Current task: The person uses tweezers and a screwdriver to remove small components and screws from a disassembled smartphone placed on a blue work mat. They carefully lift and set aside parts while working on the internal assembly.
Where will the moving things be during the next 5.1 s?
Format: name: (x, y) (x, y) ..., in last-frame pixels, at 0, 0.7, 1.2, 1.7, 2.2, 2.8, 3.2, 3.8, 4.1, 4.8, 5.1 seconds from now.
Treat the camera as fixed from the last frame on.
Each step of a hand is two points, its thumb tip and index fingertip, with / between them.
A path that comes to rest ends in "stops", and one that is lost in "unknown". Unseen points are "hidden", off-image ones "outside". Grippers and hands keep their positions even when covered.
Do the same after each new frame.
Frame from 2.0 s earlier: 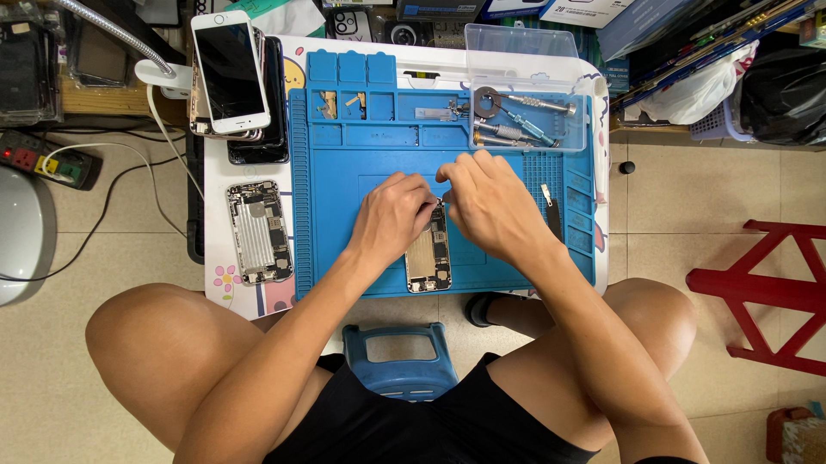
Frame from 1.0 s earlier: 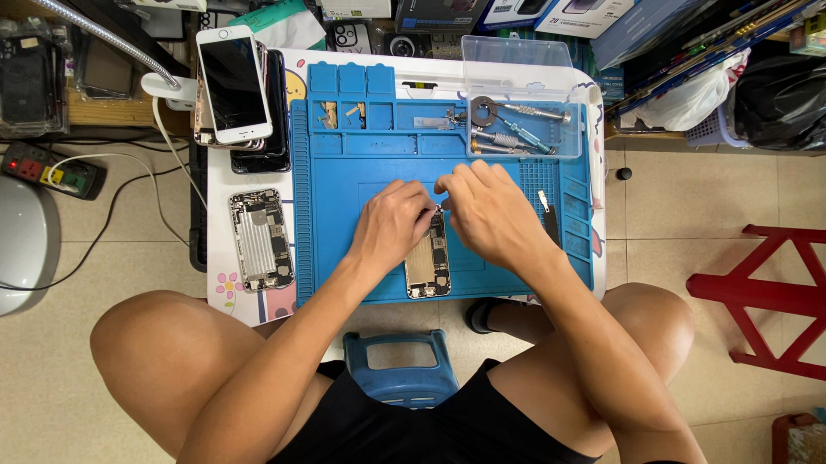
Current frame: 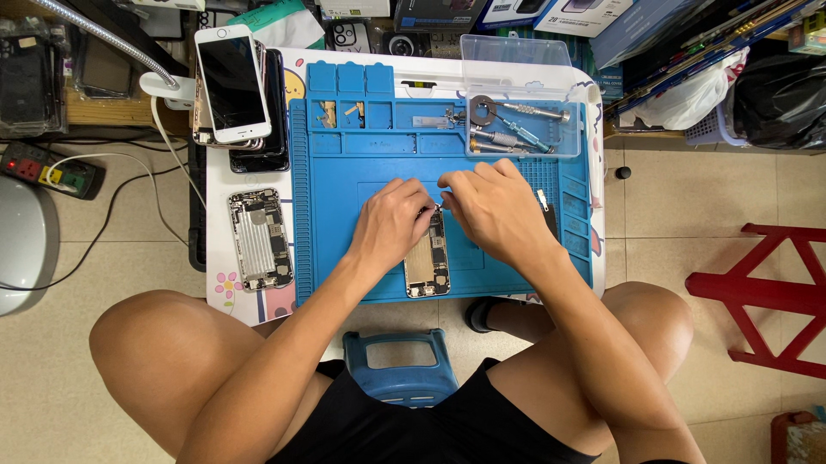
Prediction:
silver precision screwdriver: hidden hidden (460, 193) (537, 119) (526, 118) (520, 124) stops
blue precision screwdriver: (527, 134) (527, 134) (527, 134) (527, 134) (527, 134) (524, 135) (546, 128) (478, 185) (470, 190) (458, 196) (458, 195)
right hand: (451, 192)/(451, 184) (447, 192)/(447, 179) (471, 185)/(460, 177) (557, 129)/(553, 113) (542, 128)/(539, 116) (535, 143)/(541, 140) (535, 127)/(546, 123) (474, 184)/(479, 181) (465, 189)/(467, 185) (454, 197)/(457, 194) (455, 197)/(458, 194)

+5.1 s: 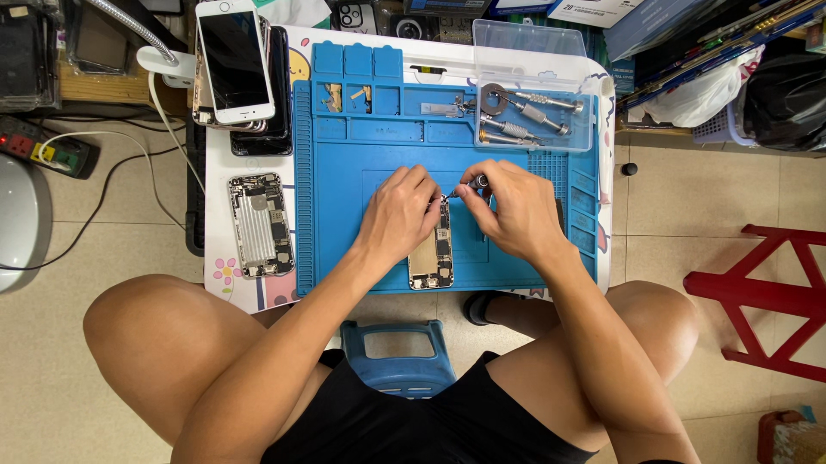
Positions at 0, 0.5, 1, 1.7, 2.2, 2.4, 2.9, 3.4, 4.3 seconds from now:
right hand: (464, 188)/(467, 184) (463, 188)/(466, 185) (463, 187)/(464, 176) (460, 184)/(454, 171) stops

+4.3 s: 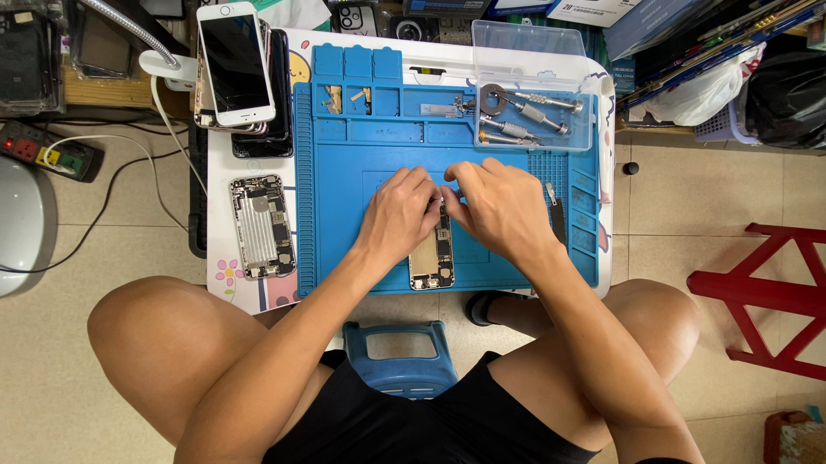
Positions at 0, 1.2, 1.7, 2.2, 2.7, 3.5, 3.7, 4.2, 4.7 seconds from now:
blue precision screwdriver: hidden hidden hidden (522, 159) (547, 115) (537, 114) (530, 117) (539, 128) (539, 128)
right hand: (450, 183)/(455, 177) (456, 189)/(451, 182) (456, 193)/(453, 182) (497, 146)/(511, 152) (548, 117)/(553, 106) (539, 123)/(536, 115) (537, 126)/(535, 118) (483, 202)/(486, 185) (491, 225)/(479, 208)

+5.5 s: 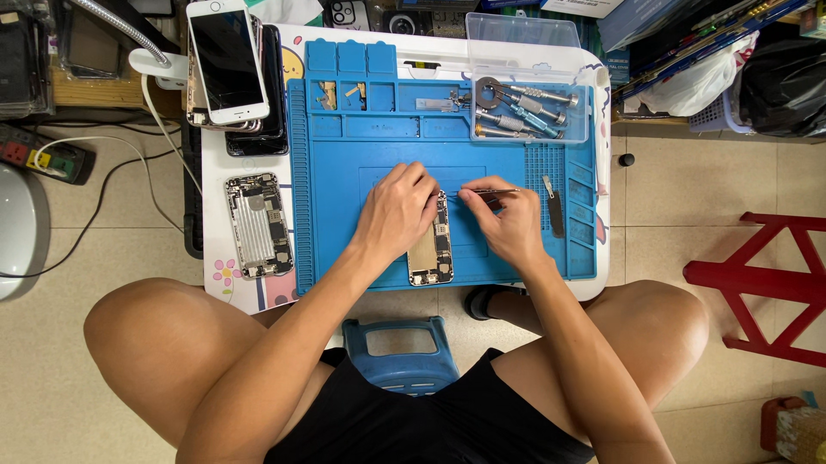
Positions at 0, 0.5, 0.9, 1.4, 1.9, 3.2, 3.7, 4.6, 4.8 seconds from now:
curved metal tweezers: (485, 192) (481, 191) (477, 192) (474, 188) (468, 188) (471, 185) stops

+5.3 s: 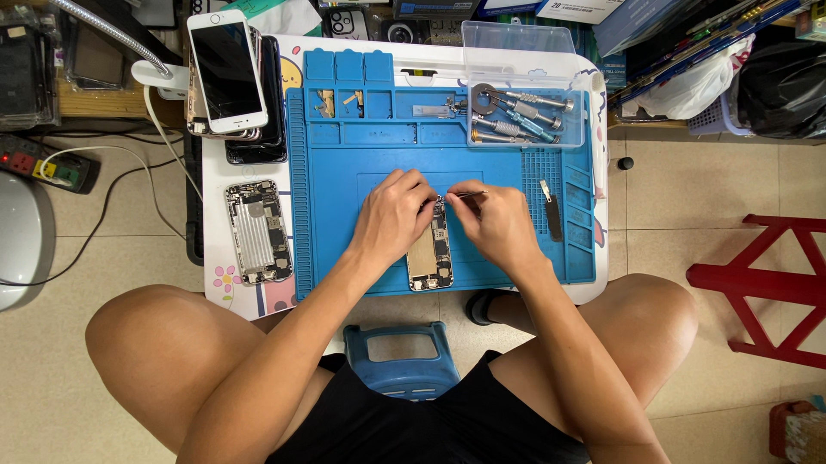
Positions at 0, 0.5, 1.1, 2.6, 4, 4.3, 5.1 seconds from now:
curved metal tweezers: (465, 196) (463, 199) (471, 201) (475, 220) (462, 227) (459, 234) (451, 250)
right hand: (455, 196)/(451, 194) (452, 199)/(451, 198) (455, 196)/(452, 201) (454, 207)/(449, 207) (452, 214)/(436, 211) (449, 220)/(438, 219) (444, 235)/(434, 235)

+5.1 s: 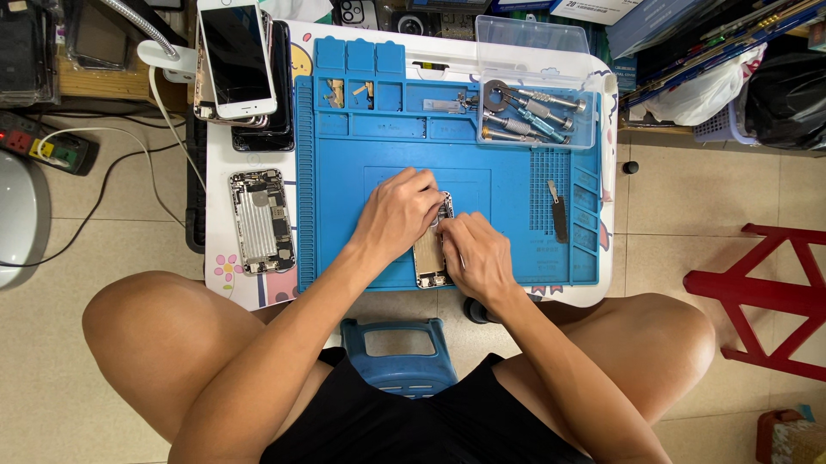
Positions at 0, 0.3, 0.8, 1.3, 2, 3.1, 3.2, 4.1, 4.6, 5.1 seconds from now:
opened gold smartphone chassis: (434, 241) (434, 241) (434, 241) (434, 241) (434, 241) (439, 243) (442, 243) (450, 243) stops
curved metal tweezers: (456, 247) (453, 251) (469, 240) (481, 219) (481, 219) (469, 232) (469, 234) (479, 229) (487, 218) (507, 202)
left hand: (440, 202)/(432, 209) (440, 200)/(440, 200) (442, 196)/(437, 197) (443, 197)/(437, 199) (443, 198)/(433, 205) (444, 198)/(433, 206) (444, 198)/(434, 206) (443, 197)/(445, 199) stops
right hand: (449, 232)/(438, 232) (446, 235)/(438, 236) (460, 232)/(447, 233) (465, 211)/(461, 213) (464, 210)/(458, 208) (457, 217)/(450, 210) (457, 217)/(451, 211) (462, 215)/(455, 210) (472, 213)/(466, 200) (487, 193)/(489, 187)

